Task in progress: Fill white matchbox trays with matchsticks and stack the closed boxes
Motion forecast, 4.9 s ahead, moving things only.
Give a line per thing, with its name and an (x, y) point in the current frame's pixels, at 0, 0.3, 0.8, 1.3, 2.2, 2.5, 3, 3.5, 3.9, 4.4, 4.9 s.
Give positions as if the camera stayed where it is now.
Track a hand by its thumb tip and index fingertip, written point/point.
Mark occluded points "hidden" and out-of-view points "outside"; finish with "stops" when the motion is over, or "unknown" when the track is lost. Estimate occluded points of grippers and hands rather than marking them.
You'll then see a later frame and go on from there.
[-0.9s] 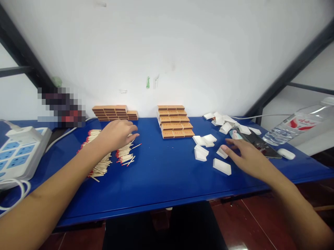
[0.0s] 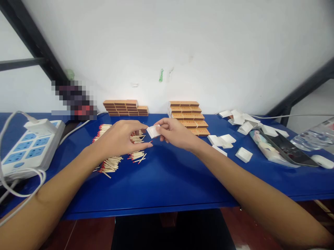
white matchbox tray: (153, 131) (150, 134) (140, 126) (143, 128) (152, 137) (152, 135) (152, 132) (154, 136) stops
small bunch of red-tipped matches: hidden (137, 156) (137, 158) (139, 158) (153, 139) (154, 137) (154, 134) (155, 136) stops
left hand: (153, 145)/(151, 129) (148, 140)/(151, 131) (136, 131)/(138, 125) (139, 134)/(141, 129) (149, 144)/(153, 132) (150, 142)/(153, 130) (150, 140)/(150, 128) (151, 143)/(153, 130) stops
right hand: (156, 128)/(153, 129) (152, 130)/(152, 129) (141, 163)/(142, 159) (144, 155)/(147, 158) (157, 137)/(157, 139) (158, 134)/(158, 136) (159, 135)/(163, 136) (158, 138)/(165, 143) (158, 137)/(160, 139) (158, 142)/(159, 142) (157, 137)/(157, 139)

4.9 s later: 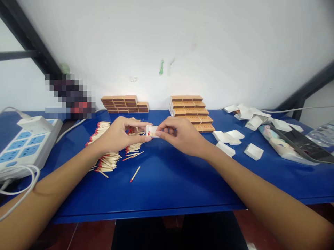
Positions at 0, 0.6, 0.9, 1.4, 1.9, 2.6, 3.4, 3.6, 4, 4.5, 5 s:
white matchbox tray: (152, 131) (149, 123) (145, 117) (145, 119) (147, 123) (144, 118) (153, 129) (150, 125) (143, 116) (144, 117) (145, 118)
small bunch of red-tipped matches: (153, 133) (149, 125) hidden hidden hidden hidden hidden hidden hidden hidden hidden
red-tipped matchstick: (136, 174) (136, 174) (136, 174) (135, 175) (142, 148) hidden hidden hidden hidden hidden hidden
red-tipped matchstick: hidden (136, 155) (135, 156) (133, 173) (141, 147) hidden hidden hidden hidden hidden hidden
red-tipped matchstick: hidden (147, 140) (147, 140) (147, 140) (146, 141) (144, 142) (152, 122) (151, 124) hidden hidden hidden
left hand: (151, 140)/(153, 126) (148, 131)/(147, 124) (144, 123)/(140, 121) (147, 126)/(139, 126) (146, 130)/(145, 123) (145, 125)/(138, 124) (149, 136)/(150, 124) (148, 133)/(150, 123) (143, 123)/(140, 121) stops
right hand: (157, 133)/(157, 135) (156, 131)/(154, 131) (144, 155)/(144, 155) (139, 169)/(140, 168) (147, 145)/(150, 148) (148, 141)/(149, 138) (154, 118)/(154, 119) (152, 120)/(153, 123) (139, 148)/(137, 144) (133, 156)/(136, 154) (134, 156)/(140, 153)

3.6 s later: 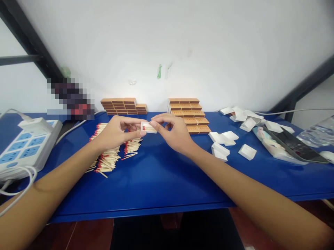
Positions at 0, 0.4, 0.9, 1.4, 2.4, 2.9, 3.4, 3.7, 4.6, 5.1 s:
white matchbox tray: (149, 127) (141, 118) (143, 119) (143, 120) (148, 129) (152, 132) (150, 125) (151, 127) (151, 129) (153, 133)
small bunch of red-tipped matches: hidden (130, 150) (130, 154) (132, 156) (150, 131) (153, 131) (151, 126) (152, 126) (152, 128) (154, 132)
left hand: (147, 134)/(148, 125) (142, 125)/(138, 123) (142, 126)/(139, 122) (142, 127)/(139, 123) (146, 135)/(146, 124) (150, 138)/(150, 128) (148, 132)/(148, 124) (149, 133)/(149, 127) (149, 136)/(150, 125) (151, 139)/(152, 128)
right hand: (150, 122)/(151, 125) (137, 149)/(136, 145) (131, 157)/(135, 155) (133, 157)/(138, 154) (156, 131)/(159, 132) (155, 131)/(156, 132) (159, 124)/(159, 126) (159, 124)/(157, 126) (157, 129)/(158, 130) (157, 130)/(158, 132)

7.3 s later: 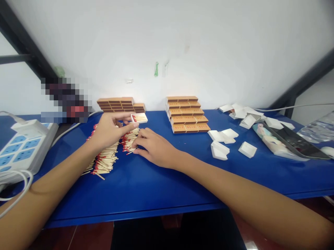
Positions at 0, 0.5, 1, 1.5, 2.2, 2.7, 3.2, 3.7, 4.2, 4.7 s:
white matchbox tray: (139, 118) (139, 119) (140, 119) (140, 119) (150, 132) (149, 131) (151, 133) (150, 133) (148, 129) (150, 130)
small bunch of red-tipped matches: (130, 149) (132, 153) (135, 151) (141, 148) (151, 132) (151, 130) (151, 129) (150, 132) (149, 129) hidden
left hand: (140, 125)/(135, 116) (141, 126)/(136, 116) (142, 126)/(136, 116) (140, 126)/(137, 118) (148, 139)/(149, 127) (148, 138)/(148, 127) (149, 140)/(149, 129) (148, 140)/(150, 128) (146, 137)/(146, 124) (148, 139)/(147, 124)
right hand: (134, 152)/(133, 149) (133, 153)/(135, 151) (138, 149)/(142, 149) (146, 147)/(149, 148) (156, 131)/(156, 131) (154, 132)/(155, 131) (154, 130)/(153, 132) (155, 133)/(155, 134) (159, 212)/(163, 215) outside

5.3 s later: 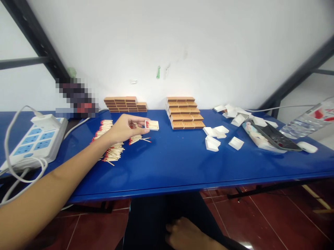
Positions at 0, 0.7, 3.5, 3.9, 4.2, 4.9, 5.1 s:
white matchbox tray: (152, 125) (152, 125) (147, 124) (153, 126) (154, 128) (152, 125) (146, 118)
left hand: (151, 132)/(150, 122) (151, 131)/(150, 122) (150, 129)/(148, 121) (152, 132)/(152, 123) (152, 133)/(152, 124) (150, 129)/(150, 123) (147, 124)/(144, 120)
right hand: (171, 244)/(175, 244) (168, 220)/(166, 224) (150, 133)/(153, 138) (159, 124)/(157, 126) (159, 126)/(159, 127) (158, 119)/(159, 121) (151, 131)/(153, 131)

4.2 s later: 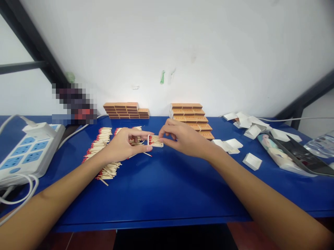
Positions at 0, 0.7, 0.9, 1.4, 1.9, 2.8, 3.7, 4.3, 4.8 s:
white matchbox tray: (156, 141) (154, 137) (147, 129) (147, 130) (150, 134) (156, 138) (154, 135) (155, 137) (145, 124)
pair of red-tipped matchsticks: (147, 153) (147, 153) (147, 153) (147, 152) (151, 132) hidden hidden hidden hidden
left hand: (154, 148)/(154, 135) (152, 144)/(151, 134) (148, 136)/(145, 130) (147, 136)/(145, 130) (149, 140)/(148, 131) (154, 145)/(154, 135) (152, 142)/(152, 133) (153, 146)/(153, 134) (146, 132)/(142, 121)
right hand: (161, 139)/(161, 141) (161, 132)/(162, 134) (153, 145)/(155, 145) (150, 151)/(153, 153) (158, 133)/(149, 132) (156, 130)/(158, 131) (158, 130)/(159, 132) (153, 133)/(160, 133) (152, 139)/(154, 140)

